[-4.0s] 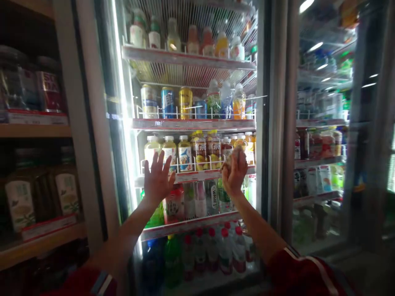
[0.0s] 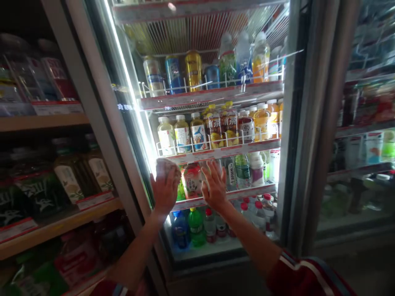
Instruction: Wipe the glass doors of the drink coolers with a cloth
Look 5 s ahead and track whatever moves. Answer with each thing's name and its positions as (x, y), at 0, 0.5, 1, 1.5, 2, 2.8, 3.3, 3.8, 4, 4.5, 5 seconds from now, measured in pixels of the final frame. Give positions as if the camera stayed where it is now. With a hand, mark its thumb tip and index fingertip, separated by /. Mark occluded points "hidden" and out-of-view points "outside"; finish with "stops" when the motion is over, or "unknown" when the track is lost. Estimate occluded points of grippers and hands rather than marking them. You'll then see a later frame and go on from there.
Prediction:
crumpled beige cloth: (167, 171) (164, 173) (183, 174) (214, 164) (249, 154) (269, 161) (272, 144) (263, 150) (236, 161) (226, 170) (186, 188)
left hand: (175, 179)/(174, 167) (172, 183)/(172, 170) (180, 192)/(171, 176) (186, 184)/(182, 169) (206, 178)/(209, 163) (240, 178)/(246, 164) (220, 167)/(223, 152) (209, 174)/(211, 159) (206, 180)/(207, 164) (178, 204)/(174, 187) (162, 212)/(155, 197)
right hand: (205, 182)/(202, 166) (202, 188)/(194, 174) (180, 187)/(174, 176) (210, 173)/(207, 162) (242, 162)/(242, 149) (264, 167)/(271, 153) (265, 149)/(270, 134) (253, 156)/(256, 141) (232, 166)/(231, 153) (221, 176)/(220, 163) (186, 198)/(178, 188)

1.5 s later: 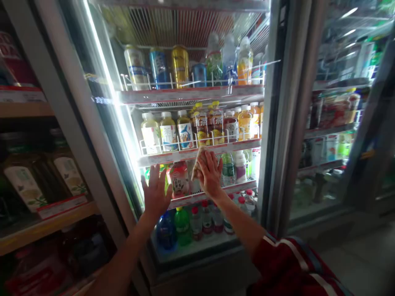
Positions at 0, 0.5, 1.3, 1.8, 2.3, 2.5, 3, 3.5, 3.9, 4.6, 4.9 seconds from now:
crumpled beige cloth: (201, 163) (233, 153) (251, 159) (254, 143) (246, 149) (221, 160) (211, 169) (172, 188) (146, 202) (180, 193) (200, 188)
left hand: (171, 184)/(167, 169) (193, 177)/(195, 162) (225, 176)/(230, 163) (206, 165)/(209, 151) (196, 173)/(197, 158) (192, 179)/(193, 163) (163, 205)/(159, 188) (146, 215)/(138, 199) (138, 222)/(130, 205) (167, 216)/(163, 199) (179, 214)/(176, 197)
right hand: (196, 172)/(193, 161) (227, 161)/(227, 148) (247, 165)/(253, 152) (247, 148)/(252, 134) (237, 155)/(240, 140) (217, 165)/(216, 152) (207, 174)/(206, 162) (171, 198)/(163, 189) (146, 213)/(136, 206) (181, 202)/(174, 193) (198, 198)/(193, 188)

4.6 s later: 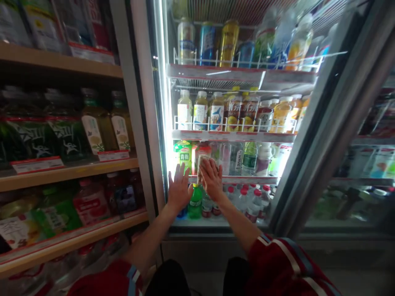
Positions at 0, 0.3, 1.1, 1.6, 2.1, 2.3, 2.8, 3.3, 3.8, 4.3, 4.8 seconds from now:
crumpled beige cloth: (204, 167) (224, 167) (247, 176) (283, 179) (242, 178) (232, 179) (182, 185) (188, 170) (201, 161) (205, 156) (191, 152)
left hand: (190, 183)/(190, 168) (200, 184)/(201, 170) (233, 192)/(237, 178) (236, 194)/(241, 180) (211, 198)/(213, 183) (197, 194)/(198, 179) (172, 198)/(171, 182) (172, 194)/(168, 177) (182, 187)/(181, 169) (187, 181)/(187, 164) (179, 182)/(177, 163)
right hand: (204, 175)/(199, 165) (220, 176)/(217, 165) (244, 182)/(242, 171) (274, 181)/(282, 170) (235, 184)/(233, 174) (227, 184)/(225, 174) (181, 196)/(174, 189) (186, 180)/(179, 172) (197, 172)/(191, 163) (203, 166)/(196, 156) (189, 162)/(181, 152)

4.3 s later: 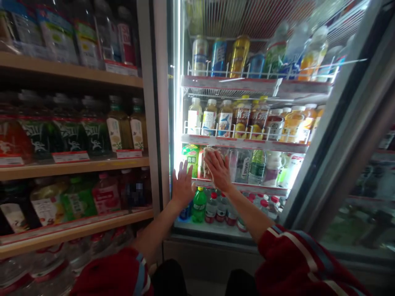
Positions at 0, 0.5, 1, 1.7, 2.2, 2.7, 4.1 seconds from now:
crumpled beige cloth: (211, 160) (198, 155) (186, 155) (203, 133) (215, 140) (222, 142) (256, 146)
left hand: (192, 183)/(193, 166) (184, 182)/(184, 164) (178, 178)/(176, 160) (184, 171)/(180, 153) (194, 166)/(190, 148) (205, 161)/(203, 143) (244, 158)/(248, 142)
right hand: (208, 169)/(202, 159) (195, 164)/(188, 154) (185, 163)/(176, 156) (197, 145)/(191, 134) (209, 150)/(205, 139) (218, 151)/(213, 140) (251, 153)/(248, 142)

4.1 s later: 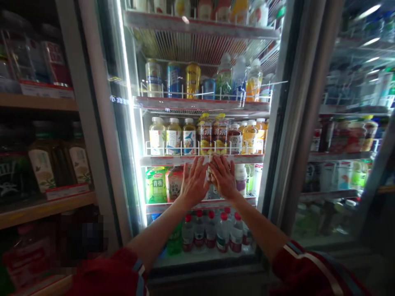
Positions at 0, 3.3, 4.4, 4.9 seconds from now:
crumpled beige cloth: (216, 166) (245, 143) (207, 143) (180, 142)
left hand: (207, 179)/(208, 163) (202, 170)/(204, 154) (217, 156)/(216, 143) (187, 156)/(190, 145)
right hand: (213, 173)/(208, 162) (238, 146)/(242, 135) unknown

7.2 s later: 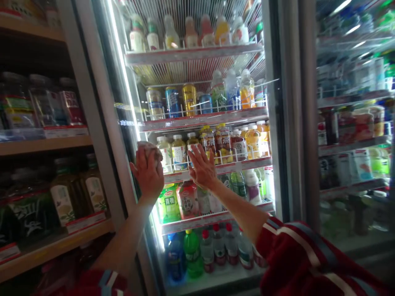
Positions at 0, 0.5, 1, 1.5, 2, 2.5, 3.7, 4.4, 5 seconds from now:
crumpled beige cloth: (149, 155) (184, 156) (190, 151) (183, 150) (177, 151) (172, 149) (191, 153) (208, 148) (218, 149)
left hand: (163, 163)/(158, 151) (189, 169)/(191, 157) (196, 163)/(196, 150) (193, 162)/(191, 149) (186, 160)/(184, 148) (182, 158)/(179, 145) (182, 164)/(175, 146) (190, 156)/(189, 142) (190, 156)/(189, 142)
right hand: (190, 167)/(187, 151) (200, 162)/(197, 148) (199, 163)/(197, 149) (200, 162)/(198, 150) (201, 163)/(198, 150) (201, 163)/(197, 149) (183, 165)/(182, 154) (204, 158)/(201, 148) (215, 158)/(210, 148)

